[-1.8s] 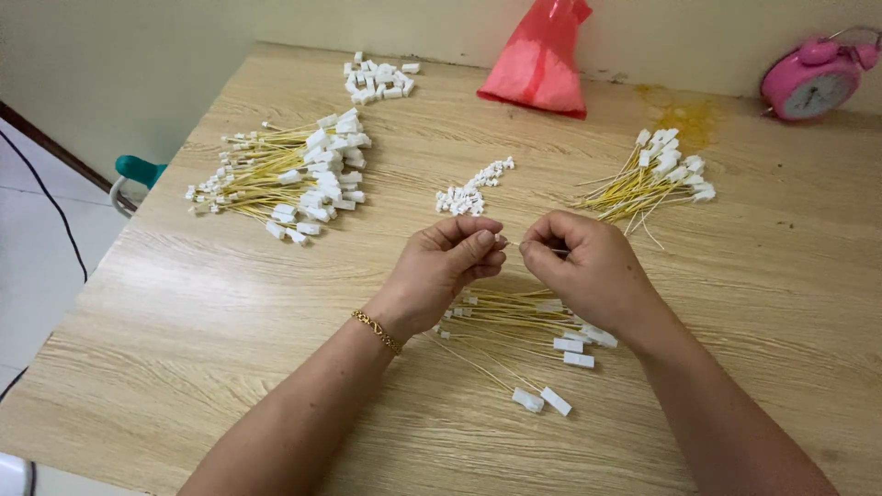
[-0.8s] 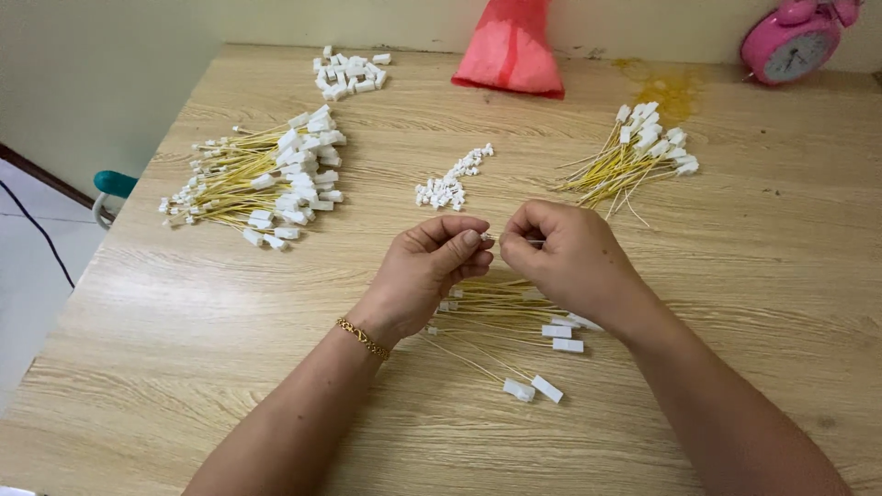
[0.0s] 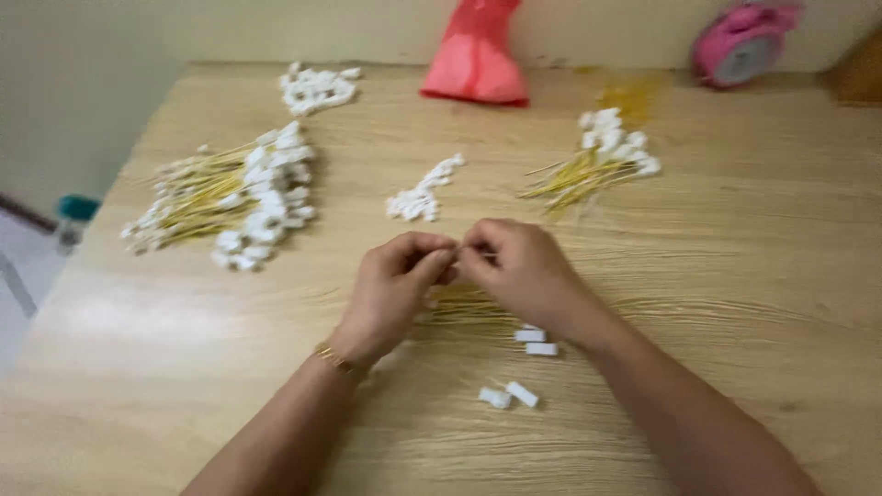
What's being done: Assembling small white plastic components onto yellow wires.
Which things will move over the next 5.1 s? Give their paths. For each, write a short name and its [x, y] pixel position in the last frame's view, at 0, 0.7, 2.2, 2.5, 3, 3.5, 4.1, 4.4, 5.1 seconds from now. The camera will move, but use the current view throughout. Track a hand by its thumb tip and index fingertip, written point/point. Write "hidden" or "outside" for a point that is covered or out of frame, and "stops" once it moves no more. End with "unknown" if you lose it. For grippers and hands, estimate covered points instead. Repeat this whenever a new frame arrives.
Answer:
yellow wire pair with white plug: [488, 256] [503, 283] hidden hidden hidden hidden hidden hidden hidden
yellow wire pair with white plug: hidden [603, 182] [509, 254] [491, 277] [499, 275] stops
small white connector: [455, 258] [447, 302] hidden hidden hidden hidden hidden hidden hidden
left hand: [446, 253]/[454, 247] [449, 288]/[444, 277] [450, 272]/[451, 269] [446, 270]/[446, 262] [443, 265]/[452, 257] [436, 258]/[451, 251] [440, 262]/[448, 262] [373, 207]/[386, 210] [394, 239]/[385, 230]
right hand: [466, 251]/[469, 251] [640, 177]/[638, 164] [515, 251]/[517, 232] [454, 274]/[456, 260] [466, 263]/[469, 263] [468, 262]/[469, 264] [467, 267]/[470, 269] [474, 265]/[479, 266] [471, 264]/[478, 267]

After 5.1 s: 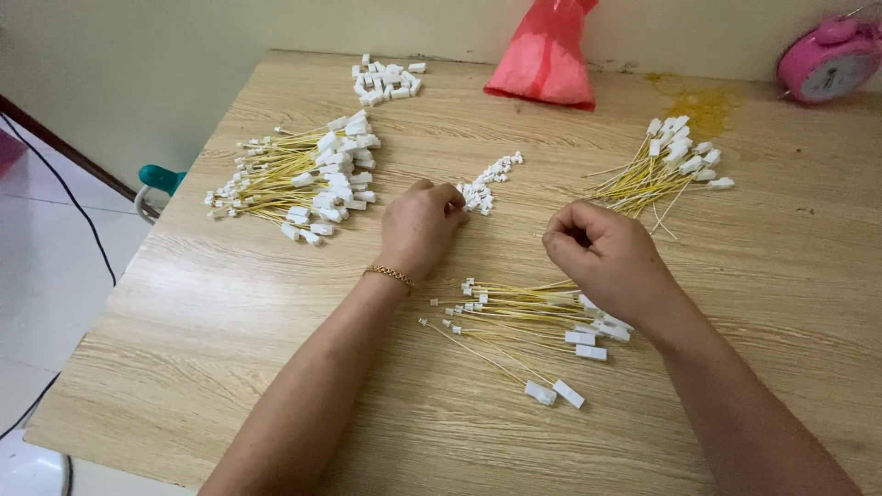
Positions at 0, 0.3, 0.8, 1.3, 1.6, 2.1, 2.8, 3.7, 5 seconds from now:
yellow wire pair with white plug: [579, 248] [576, 250] [576, 251] [569, 256] [568, 260] [563, 260] [562, 259] [562, 287] [540, 284]
yellow wire pair with white plug: [686, 187] [686, 187] [686, 187] [686, 187] [686, 187] [686, 187] [686, 187] [686, 187] [736, 153]
small white connector: hidden hidden [473, 227] [511, 249] [508, 247] [512, 252] [515, 254] [518, 255] hidden
left hand: [465, 215]/[457, 206] [467, 211]/[460, 209] [471, 221]/[472, 219] [497, 250]/[513, 239] [498, 250]/[507, 235] [500, 251]/[510, 234] [502, 252]/[509, 245] [507, 257]/[518, 254] [561, 237]/[558, 195]
right hand: [549, 240]/[554, 245] [544, 244]/[547, 250] [544, 244]/[547, 250] [541, 254]/[541, 258] [538, 257]/[540, 262] [534, 262]/[542, 263] [533, 258]/[537, 259] [531, 258]/[530, 266] [789, 156]/[795, 135]

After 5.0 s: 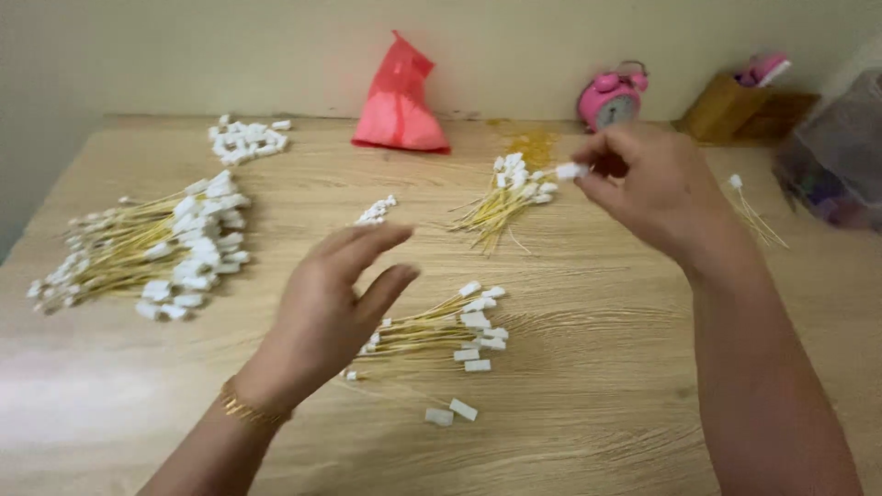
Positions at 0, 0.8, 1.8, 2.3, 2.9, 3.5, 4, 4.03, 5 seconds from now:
yellow wire pair with white plug: [540, 179] [447, 265] [425, 280] [430, 282] [434, 278] [431, 283] [437, 268] [437, 269] [434, 283]
left hand: [414, 271]/[406, 233] [391, 286]/[393, 288] [375, 281]/[382, 279] [373, 280]/[381, 281] [371, 283]/[381, 277] [375, 288]/[380, 289] [286, 224]/[283, 213] [293, 231]/[290, 222] [368, 287]/[375, 276]
right hand: [580, 176]/[581, 159] [455, 274]/[453, 240] [396, 279]/[398, 276] [396, 283]/[398, 283] [400, 279]/[402, 282] [396, 287]/[400, 285] [411, 270]/[416, 276] [410, 271]/[416, 277] [403, 283]/[407, 290]

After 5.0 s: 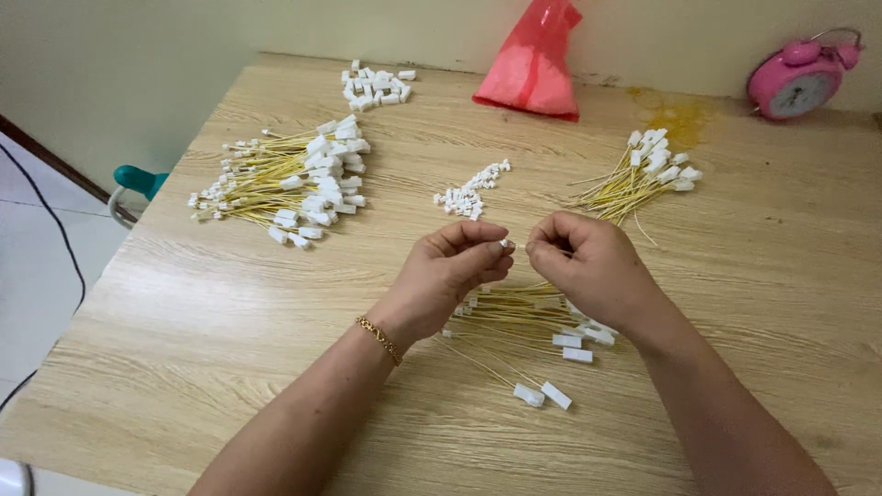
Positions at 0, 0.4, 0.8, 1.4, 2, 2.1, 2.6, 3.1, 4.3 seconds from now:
yellow wire pair with white plug: [562, 254] [558, 250] [558, 250] [556, 252] [556, 251] [556, 252] [547, 259] [526, 281] hidden
yellow wire pair with white plug: hidden hidden hidden hidden hidden hidden hidden [643, 185] [560, 230]
left hand: [493, 246]/[501, 237] [492, 249]/[502, 238] [494, 251]/[502, 240] [494, 252]/[502, 243] [496, 253]/[506, 245] [498, 254]/[507, 246] [497, 258]/[506, 252] [469, 267]/[472, 266] [564, 230]/[571, 221]
right hand: [532, 248]/[533, 256] [530, 249]/[533, 254] [529, 254]/[537, 254] [529, 255]/[535, 257] [528, 256]/[532, 256] [527, 255]/[530, 258] [518, 255]/[515, 262] [676, 179]/[677, 173] [601, 251]/[594, 231]

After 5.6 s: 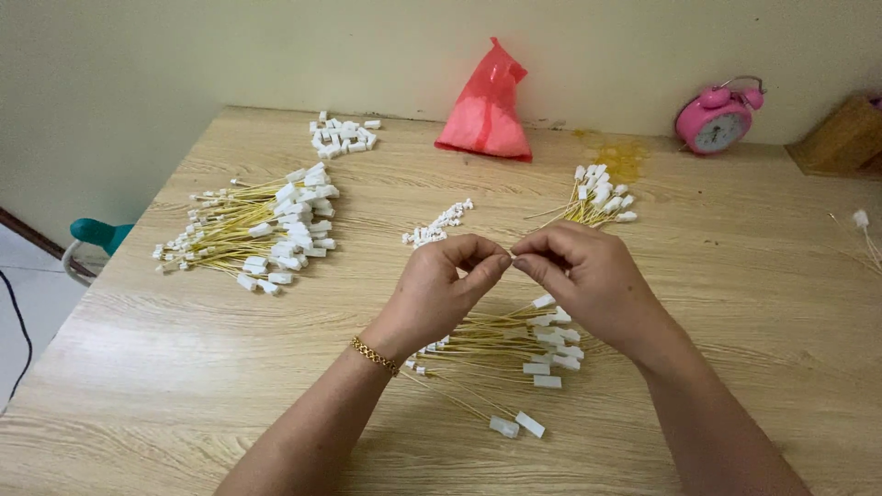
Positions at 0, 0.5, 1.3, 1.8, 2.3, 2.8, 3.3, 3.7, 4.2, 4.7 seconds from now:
yellow wire pair with white plug: [540, 273] [544, 266] [545, 268] [552, 266] [550, 269] [546, 266] [539, 271] [529, 280] stops
small white connector: hidden hidden hidden hidden hidden hidden [398, 240] [466, 265] [478, 274] [479, 277]
left hand: [505, 262]/[502, 262] [503, 261]/[508, 258] [496, 257]/[505, 251] [479, 241]/[500, 250] [497, 254]/[503, 262] [383, 241]/[381, 230] [395, 243]/[387, 242] [453, 268]/[468, 255] [464, 276]/[476, 266] [466, 280]/[478, 267]
right hand: [518, 263]/[517, 254] [522, 255]/[523, 258] [519, 262]/[518, 264] [526, 257]/[525, 264] [521, 264]/[522, 271] [521, 265]/[525, 272] [514, 271]/[516, 278] [504, 281]/[506, 288] stops

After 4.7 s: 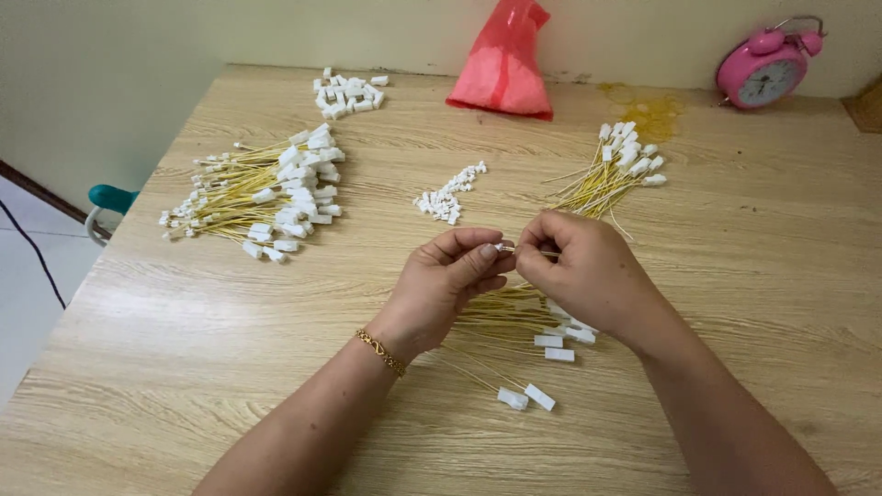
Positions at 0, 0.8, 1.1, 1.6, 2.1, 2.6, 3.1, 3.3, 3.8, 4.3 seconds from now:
yellow wire pair with white plug: [549, 254] [537, 256] [535, 254] [521, 284] hidden hidden hidden hidden hidden hidden
yellow wire pair with white plug: hidden hidden hidden [620, 191] [608, 198] [619, 189] [571, 224] [549, 216] [535, 232] [546, 234]
left hand: [485, 249]/[497, 236] [490, 253]/[499, 245] [488, 249]/[496, 245] [460, 271]/[466, 269] [486, 275]/[483, 258] [541, 257]/[527, 201] [514, 235]/[516, 233] [499, 228]/[496, 229] stops
right hand: [521, 256]/[529, 254] [513, 255]/[518, 258] [507, 249]/[506, 257] [659, 176]/[664, 173] [628, 201]/[634, 185] [677, 187]/[685, 172] [639, 227]/[647, 203] [594, 225]/[599, 202] [513, 226]/[514, 213] [520, 227]/[519, 222]

